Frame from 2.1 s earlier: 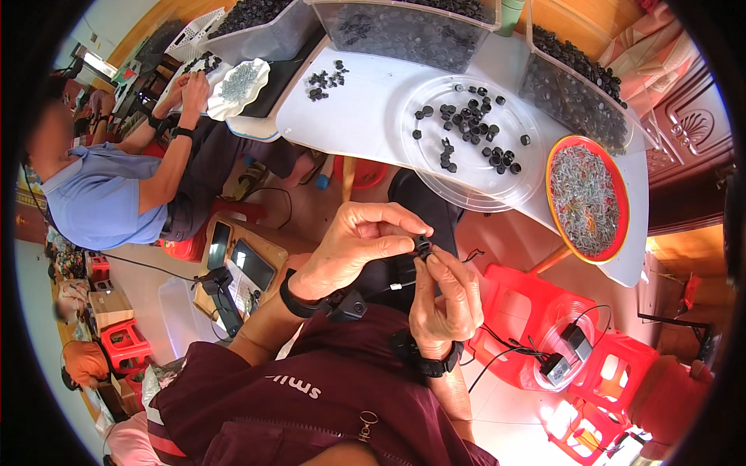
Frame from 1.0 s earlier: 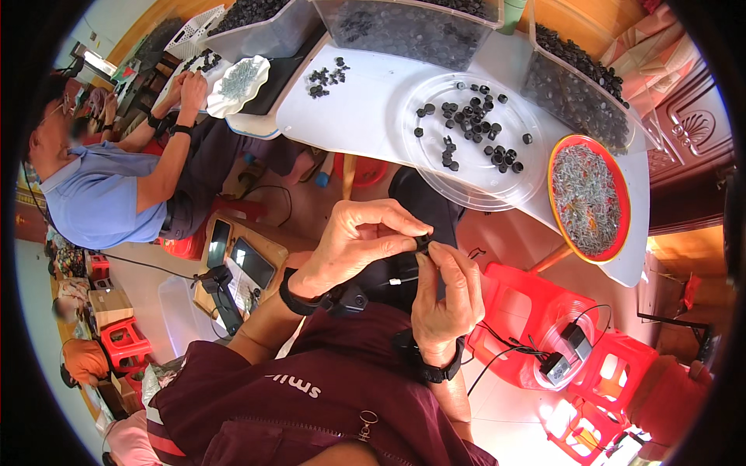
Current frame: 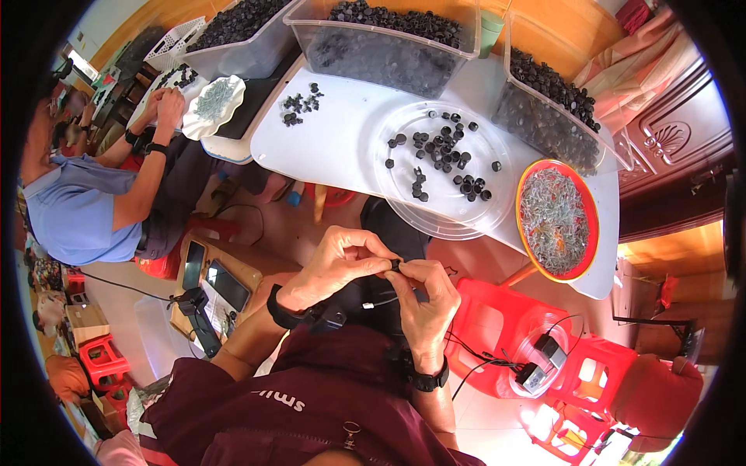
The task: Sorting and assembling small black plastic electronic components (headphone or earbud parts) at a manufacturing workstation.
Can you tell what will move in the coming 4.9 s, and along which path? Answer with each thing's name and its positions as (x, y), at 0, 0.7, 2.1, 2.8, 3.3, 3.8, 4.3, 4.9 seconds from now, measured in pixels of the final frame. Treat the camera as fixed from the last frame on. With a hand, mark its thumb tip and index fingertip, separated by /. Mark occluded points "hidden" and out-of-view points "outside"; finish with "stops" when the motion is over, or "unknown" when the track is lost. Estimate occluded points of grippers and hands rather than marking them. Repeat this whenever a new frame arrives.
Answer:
small black plastic insert: hidden hidden hidden hidden (442, 189) (411, 270) (407, 278) (404, 274)
left hand: (388, 266)/(392, 263) (386, 255)/(398, 247) (409, 292)/(420, 279) (412, 291)/(419, 280) (401, 279)/(408, 277) (401, 266)/(411, 256) (398, 275)/(408, 269) (394, 271)/(404, 268)
right hand: (389, 273)/(404, 265) (392, 261)/(402, 257) (542, 181)/(547, 167) (471, 178)/(470, 169) (444, 197)/(448, 176) (412, 277)/(416, 261) (547, 220)/(550, 213) (558, 218)/(559, 215)

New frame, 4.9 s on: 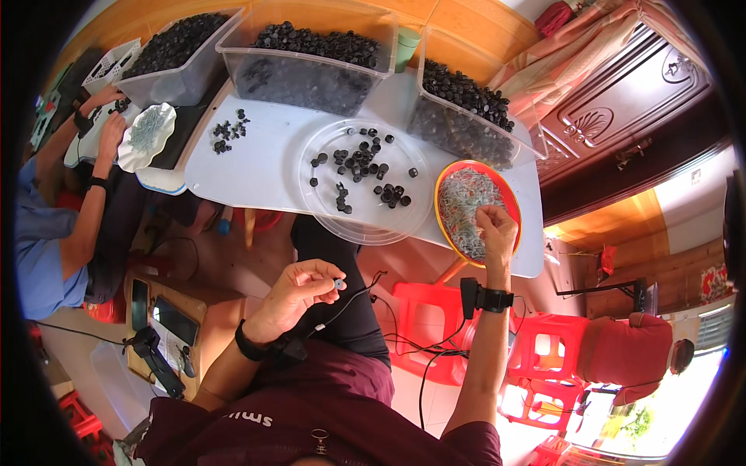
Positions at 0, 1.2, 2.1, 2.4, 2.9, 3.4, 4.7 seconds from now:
small black plastic insert: (339, 283) (338, 272) (348, 265) (379, 256) (375, 263) (377, 275) (348, 284)
thin metal pin: hidden (345, 271) (347, 262) (378, 252) (374, 260) (375, 271) (340, 281)
left hand: (330, 282)/(339, 277) (329, 277)/(334, 265) (336, 264)/(342, 256) (349, 240)/(352, 232) (366, 190)/(371, 183) (378, 204)/(381, 198) (318, 268)/(330, 258)
right hand: (478, 211)/(479, 209) (350, 271)/(351, 270) (347, 271)/(353, 264) (376, 261)/(382, 256) (371, 273)/(379, 263) (372, 282)/(379, 272) (344, 295)/(353, 281)

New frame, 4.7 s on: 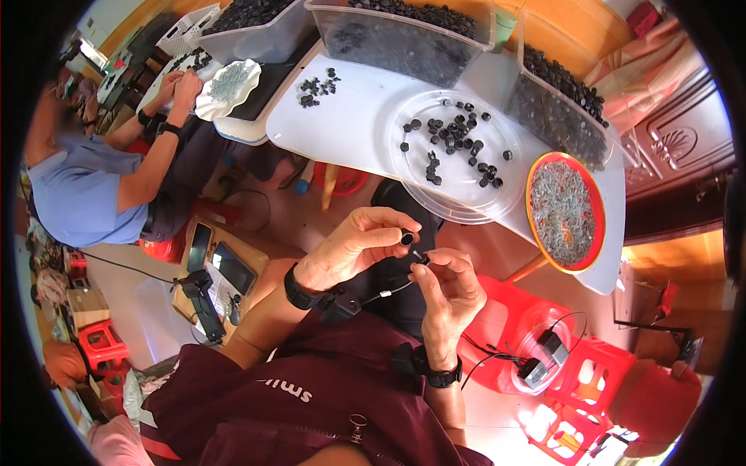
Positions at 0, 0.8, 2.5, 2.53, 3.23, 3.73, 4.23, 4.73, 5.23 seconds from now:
round black plastic cap: (407, 238) (419, 252) (419, 259) (420, 260) (420, 261) (419, 260) (416, 257) stops
left hand: (396, 235)/(410, 227) (409, 253)/(419, 240) (407, 261)/(420, 246) (408, 262)/(421, 246) (404, 267)/(421, 252) (402, 265)/(420, 252) (399, 259)/(415, 246) stops

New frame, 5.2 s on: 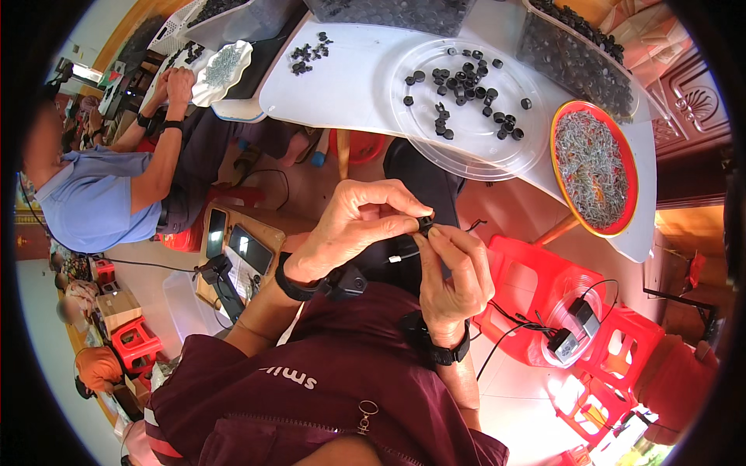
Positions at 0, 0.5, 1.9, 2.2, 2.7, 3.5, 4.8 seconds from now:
small black plastic insert: (427, 227) (418, 226) (422, 199) (428, 188) (461, 148) hidden hidden
round black plastic cap: (425, 223) (416, 225) (422, 199) (428, 188) (461, 148) hidden hidden
pile of black plastic caps: (464, 91) (464, 91) (464, 91) (464, 91) (464, 91) (464, 91) (447, 110)
left hand: (414, 224)/(426, 212) (409, 230)/(422, 219) (412, 201)/(426, 194) (410, 191)/(427, 182) (416, 143)/(430, 119) (397, 105)/(389, 86) unknown
right hand: (419, 235)/(435, 233) (414, 233)/(428, 223) (416, 203)/(429, 195) (420, 196)/(435, 170) (452, 157)/(463, 137) (531, 43)/(530, 21) (449, 111)/(460, 85)

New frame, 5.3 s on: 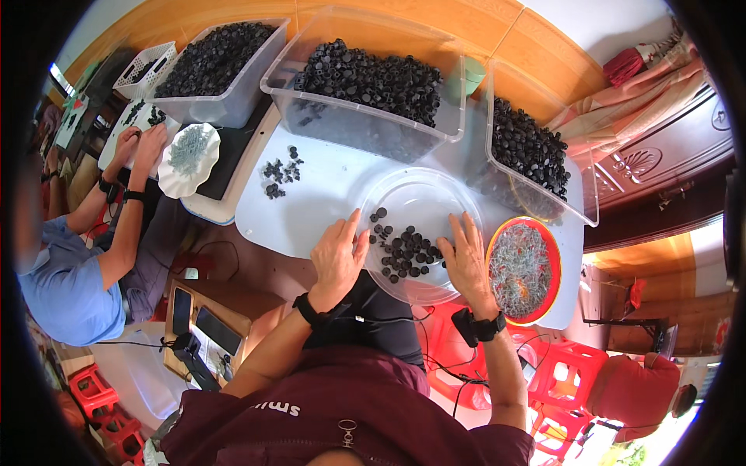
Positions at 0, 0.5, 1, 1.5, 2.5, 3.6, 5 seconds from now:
pile of black plastic caps: (407, 250) (391, 243) (395, 249) (403, 248) stops
left hand: (366, 233)/(358, 211) (364, 231)/(356, 211) (364, 232)/(358, 212) (357, 228)/(351, 211) (382, 269)/(385, 263) (395, 287)/(407, 282) (398, 290)/(408, 281)
right hand: (442, 240)/(457, 216) (393, 266)/(406, 234) (422, 277)/(431, 249) (441, 285)/(442, 274) (404, 280)/(411, 280) (439, 288)/(442, 280) (467, 291)/(467, 287)

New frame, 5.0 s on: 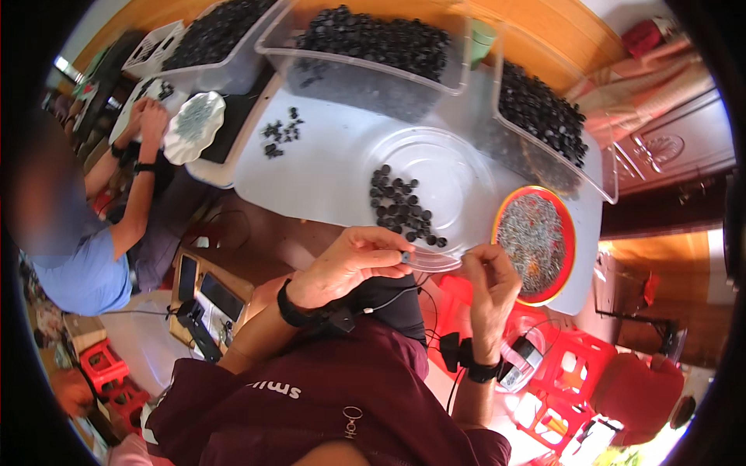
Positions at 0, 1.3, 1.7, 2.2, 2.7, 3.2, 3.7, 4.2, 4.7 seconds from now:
small black plastic insert: (406, 256) (407, 265) (477, 244) (465, 247) (450, 251) (430, 253) (389, 254) (393, 256) (398, 258)
round black plastic cap: hidden hidden hidden (402, 230) (406, 223) (384, 232) (381, 244) (381, 246) (392, 251)
left hand: (393, 253)/(405, 244) (394, 261)/(402, 254) (387, 235)/(389, 226) (398, 235)/(402, 227) (395, 222)/(403, 216) (373, 233)/(388, 221) (370, 244)/(384, 231) (369, 236)/(384, 233) (383, 242)/(394, 236)
right hand: (470, 259)/(470, 256) (402, 275)/(410, 261) (469, 249)/(477, 243) (458, 255)/(469, 246) (444, 260)/(453, 247) (424, 263)/(435, 249) (385, 265)/(395, 251) unknown

